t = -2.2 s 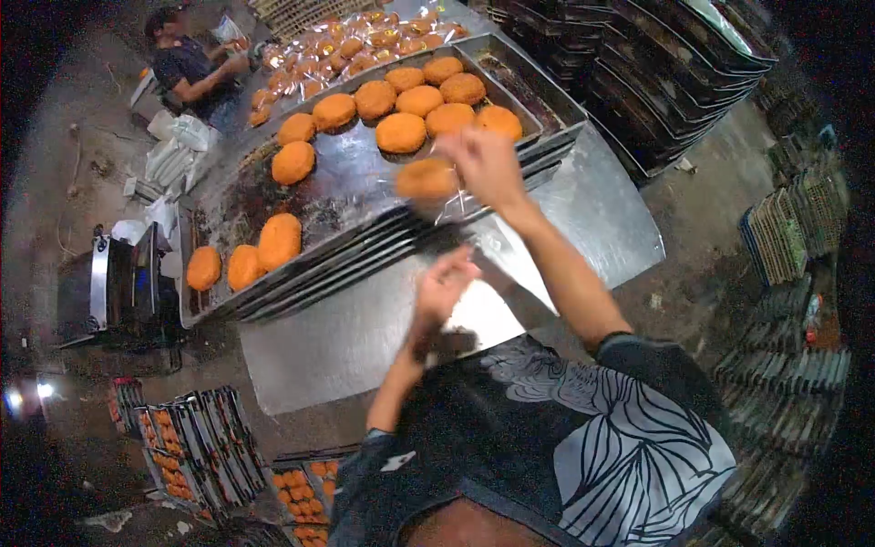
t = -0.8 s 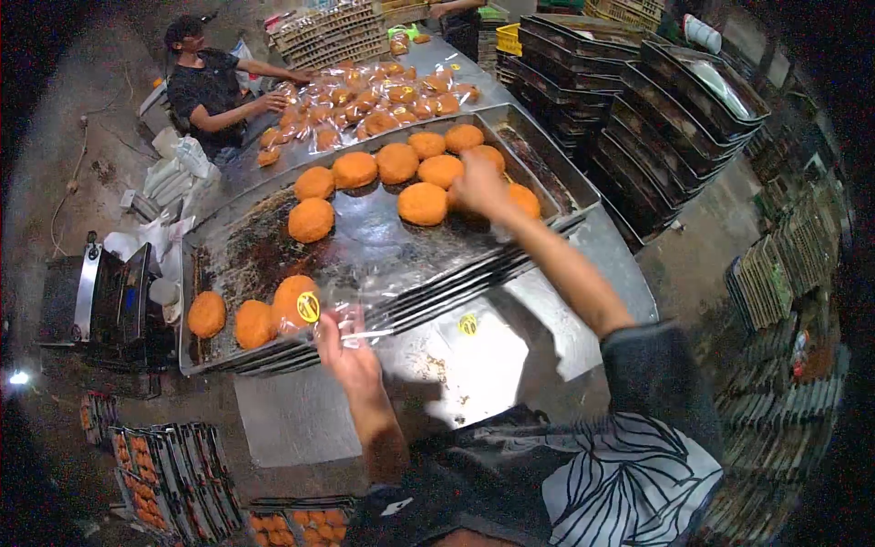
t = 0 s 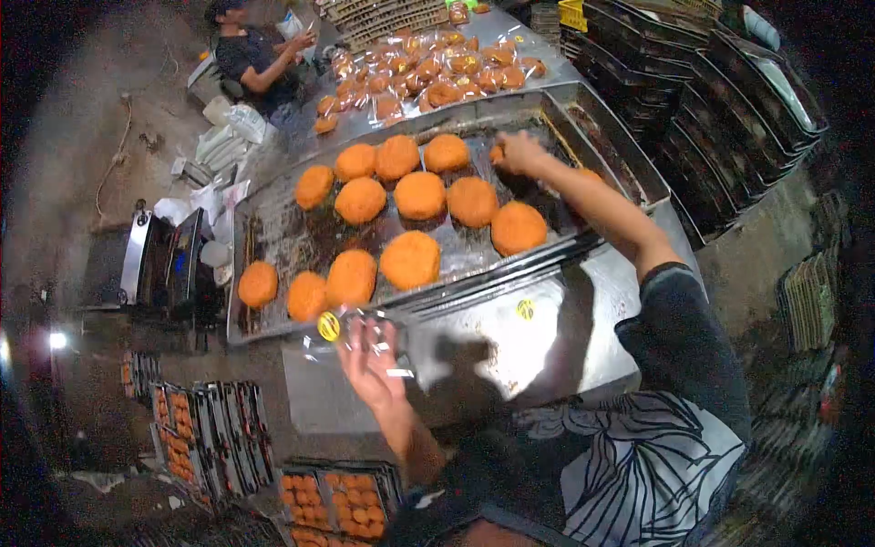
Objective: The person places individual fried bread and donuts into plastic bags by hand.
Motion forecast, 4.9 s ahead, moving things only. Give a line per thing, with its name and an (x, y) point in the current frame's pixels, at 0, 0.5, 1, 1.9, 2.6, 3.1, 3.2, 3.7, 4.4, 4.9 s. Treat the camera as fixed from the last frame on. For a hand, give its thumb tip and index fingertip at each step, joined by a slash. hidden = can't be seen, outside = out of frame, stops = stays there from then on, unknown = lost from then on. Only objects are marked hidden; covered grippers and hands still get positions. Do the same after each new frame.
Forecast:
round orange fried bun: (502, 155) (483, 318) (550, 192) hidden hidden hidden hidden hidden hidden hidden
round orange fried bun: (518, 228) (518, 228) (518, 228) (518, 228) (511, 232) (517, 291) (513, 319) (507, 281) hidden hidden
clear plastic bag with yellow label: (355, 342) (454, 294) (546, 189) hidden hidden hidden hidden hidden hidden hidden
clear plastic bag with yellow label: hidden hidden (537, 329) (543, 330) (342, 307) (407, 284) (427, 273) (492, 272) hidden hidden
left hand: (350, 340)/(346, 324) (444, 312)/(446, 278) (569, 359)/(562, 336) (579, 352)/(576, 348) (341, 316)/(343, 295) (475, 304)/(450, 269) (483, 305)/(464, 266) (516, 319)/(515, 287) (537, 337)/(539, 335) (555, 344)/(554, 339)
right hand: (491, 158)/(497, 137) (479, 336)/(507, 264) (543, 154)/(537, 142) (575, 354)/(566, 343) (509, 263)/(525, 227) (530, 319)/(567, 251) (527, 335)/(548, 274) (517, 303)/(544, 256) (545, 361)/(543, 363) (569, 357)/(573, 357)

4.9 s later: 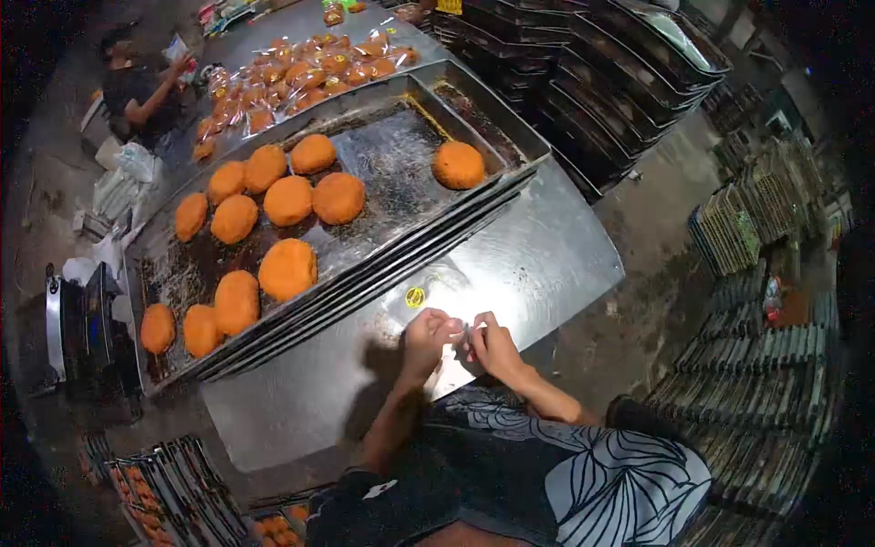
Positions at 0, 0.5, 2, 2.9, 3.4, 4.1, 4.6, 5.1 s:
round orange fried bun: (458, 165) (458, 165) (371, 276) (365, 318) hidden hidden hidden hidden
clear plastic bag with yellow label: (429, 310) (402, 334) (277, 295) (343, 312) hidden hidden hidden hidden
clear plastic bag with yellow label: hidden hidden hidden hidden (424, 311) (444, 306) (375, 264) (227, 358)
left hand: (453, 322)/(453, 317) (425, 323)/(425, 319) (327, 302)/(294, 280) (330, 338)/(345, 285) (462, 339)/(453, 328) (473, 320)/(469, 314) (416, 332)/(399, 315) (197, 381)/(194, 368)
right hand: (472, 331)/(477, 331) (442, 328)/(429, 316) (378, 314)/(407, 250) (378, 346)/(411, 268) (366, 138)/(383, 98) (473, 335)/(470, 334) (434, 268)/(393, 260) (292, 278)/(290, 237)

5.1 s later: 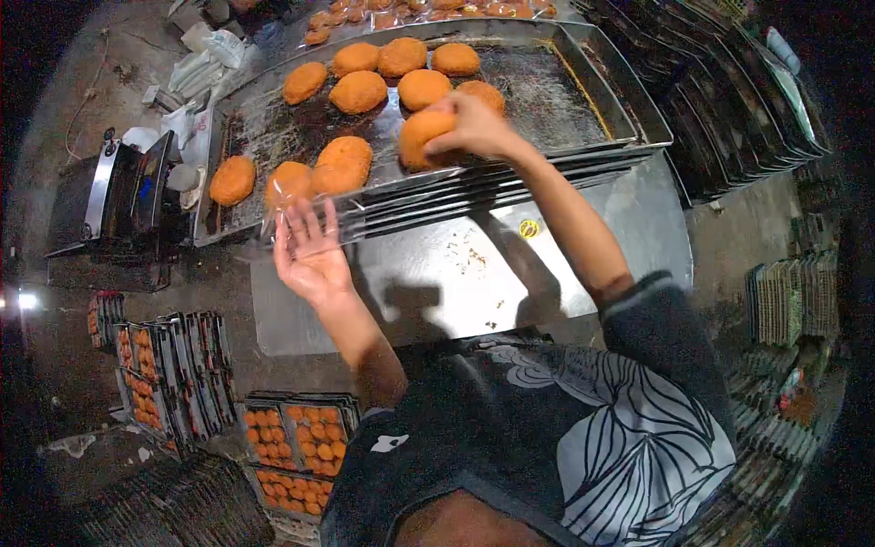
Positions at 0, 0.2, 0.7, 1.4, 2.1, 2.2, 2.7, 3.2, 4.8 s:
round orange fried bun: (428, 139) (438, 170) (498, 198) hidden hidden hidden hidden hidden hidden
round orange fried bun: (480, 100) (480, 100) (480, 100) (480, 100) (480, 100) (480, 100) (450, 106) (499, 165) hidden
clear plastic bag with yellow label: (314, 219) (346, 180) (458, 154) hidden hidden hidden hidden hidden hidden
clear plastic bag with yellow label: hidden hidden hidden (537, 241) (575, 164) (507, 173) (287, 207) (487, 145) hidden
left hand: (280, 228)/(281, 212) (340, 198)/(336, 176) (500, 195)/(495, 181) (533, 272)/(532, 274) (561, 245)/(556, 228) (467, 196)/(472, 172) (276, 206)/(281, 180) (496, 174)/(524, 156) (290, 246)/(295, 224)
right hand: (425, 154)/(431, 117) (451, 167)/(479, 118) (525, 190)/(540, 145) (559, 270)/(553, 269) (619, 177)/(577, 156) (547, 175)/(508, 164) (449, 129)/(454, 96) (504, 201)/(559, 143) (344, 212)/(335, 193)

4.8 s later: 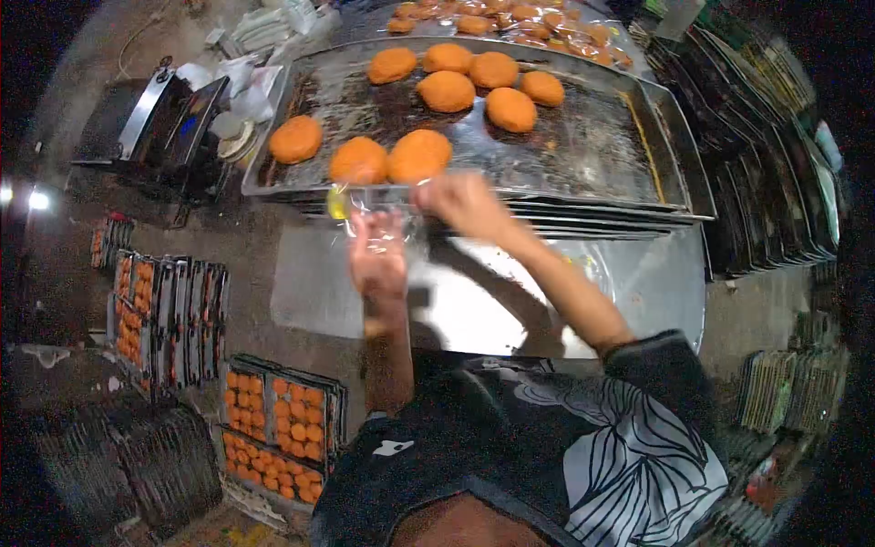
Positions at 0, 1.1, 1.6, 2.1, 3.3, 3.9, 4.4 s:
oval orange fried bun: (418, 156) (637, 53) hidden hidden hidden hidden hidden
round orange fried bun: (391, 64) (391, 64) (391, 64) (391, 64) (519, 198) (604, 157) hidden
clear plastic bag with yellow label: (369, 219) (653, 64) hidden hidden hidden hidden hidden
clear plastic bag with yellow label: hidden hidden (579, 277) (467, 194) (538, 156) (657, 175) hidden
left hand: (360, 221)/(367, 201) (574, 318)/(573, 302) (594, 309)/(585, 307) (447, 206)/(463, 193) (540, 183)/(529, 175) (603, 297)/(597, 287) (585, 302)/(583, 296)
right hand: (425, 204)/(418, 182) (628, 138)/(633, 114) (599, 315)/(599, 317) (514, 202)/(479, 203) (565, 229)/(616, 183) (669, 152)/(670, 138) (577, 324)/(578, 311)

